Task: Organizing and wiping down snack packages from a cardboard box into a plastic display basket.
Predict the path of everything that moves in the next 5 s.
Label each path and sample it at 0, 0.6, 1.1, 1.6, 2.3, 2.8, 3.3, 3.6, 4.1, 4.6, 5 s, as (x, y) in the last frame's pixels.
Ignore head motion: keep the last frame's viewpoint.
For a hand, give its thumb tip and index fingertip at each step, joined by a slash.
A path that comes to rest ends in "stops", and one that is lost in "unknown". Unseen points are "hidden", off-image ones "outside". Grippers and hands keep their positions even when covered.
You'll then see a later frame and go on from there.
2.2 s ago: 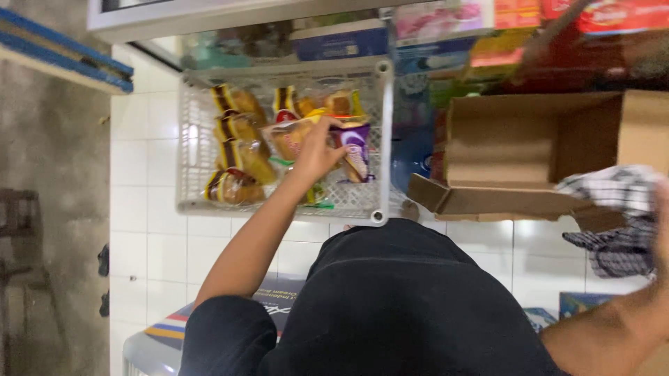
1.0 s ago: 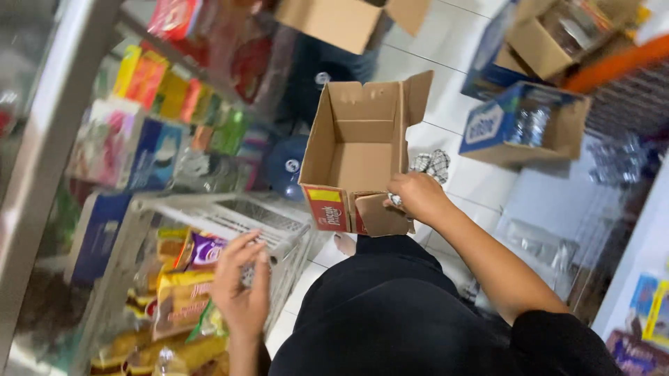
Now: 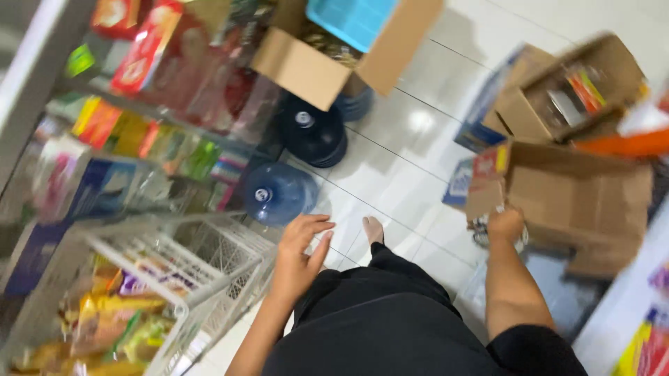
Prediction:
small empty cardboard box with red and yellow print: (559, 204) (584, 178) stops
black and white checkered cloth: (491, 232) (486, 152) (295, 129) (386, 85) (382, 87) (435, 6) outside outside outside outside outside
blue plastic basket: (350, 19) (350, 19) (350, 19) (350, 19) (350, 19) (350, 19) (350, 19) (350, 19) outside outside outside
large cardboard box of clear snack packets: (340, 44) (340, 44) (340, 44) outside outside outside outside outside outside stops
left hand: (330, 235)/(330, 227) (250, 269)/(244, 255) (206, 317)/(202, 304) (234, 243)/(235, 227) (327, 97)/(317, 92) (360, 87)/(330, 81) (356, 83)/(326, 72) (352, 45)/(317, 46) (387, 27)/(362, 36) outside outside
right hand: (494, 211)/(504, 214) (454, 128)/(478, 121) (276, 104)/(284, 78) (341, 87)/(365, 63) (351, 81)/(355, 81) outside outside outside outside outside outside

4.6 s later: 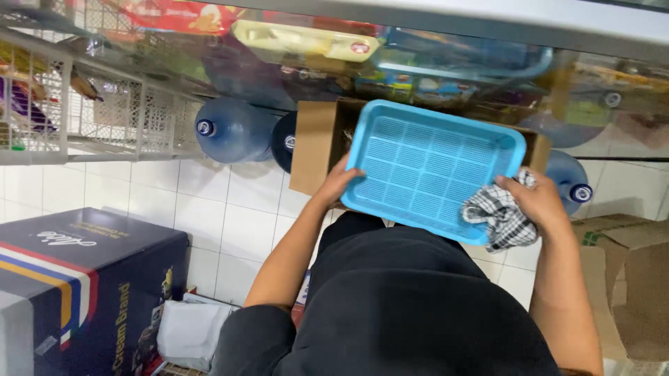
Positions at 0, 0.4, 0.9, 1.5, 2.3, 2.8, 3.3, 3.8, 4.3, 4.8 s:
black and white checkered cloth: (502, 214) (505, 185) (447, 151) (455, 189) (482, 148) (444, 250) (449, 141) (427, 195) (427, 199) (471, 85)
blue plastic basket: (432, 171) (435, 174) (393, 191) (434, 152) (474, 234) (435, 193) (391, 222) (368, 191) (329, 200) (385, 199)
left hand: (362, 173)/(361, 149) (375, 196)/(365, 167) (347, 251)/(327, 229) (400, 241)/(376, 220) (432, 299)/(421, 297) (399, 269)/(401, 278) (329, 296)/(337, 278) (328, 289)/(330, 263) (323, 291)/(324, 262) (336, 305)/(332, 263)
right hand: (499, 182)/(505, 186) (512, 177)/(524, 156) (455, 191)/(434, 191) (439, 233)/(416, 214) (518, 180)/(484, 152) (464, 253)/(450, 261) (444, 158)/(444, 129) (426, 252)/(402, 250) (446, 235)/(439, 249) (481, 111)/(477, 73)

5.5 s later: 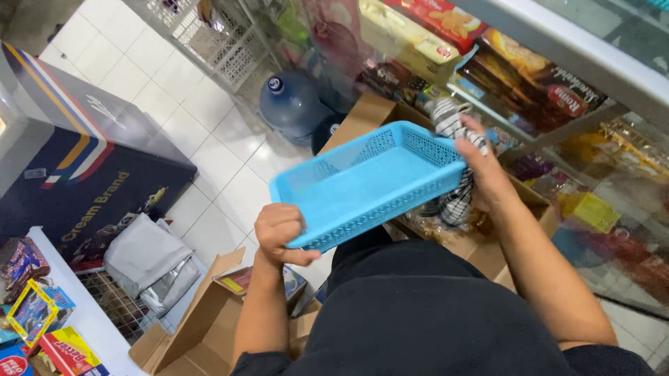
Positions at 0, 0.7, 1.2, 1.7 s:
black and white checkered cloth: (456, 157) (450, 173) (497, 44) outside
blue plastic basket: (368, 186) (356, 169) (302, 158) (290, 146)
left hand: (318, 239)/(290, 233) (290, 185)/(294, 172) (246, 174)/(249, 162) (238, 172)/(249, 160)
right hand: (472, 141)/(461, 124) (439, 182)/(457, 158) (593, 20)/(601, 8) (441, 19)/outside

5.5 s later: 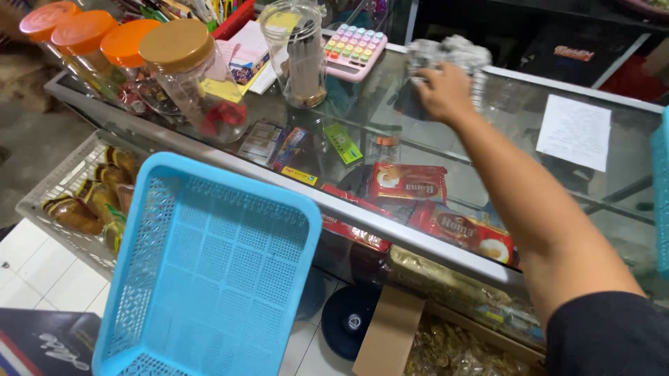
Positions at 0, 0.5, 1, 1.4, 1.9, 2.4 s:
black and white checkered cloth: (450, 65) (333, 105) (506, 87) (473, 241) (453, 223) (513, 353)
blue plastic basket: hidden hidden hidden (332, 195) (334, 215) (314, 300)
right hand: (420, 84)/(422, 71) (325, 139)/(311, 119) (489, 113)/(487, 92) (445, 260)/(430, 242) (399, 242)/(404, 218) (492, 344)/(476, 321)

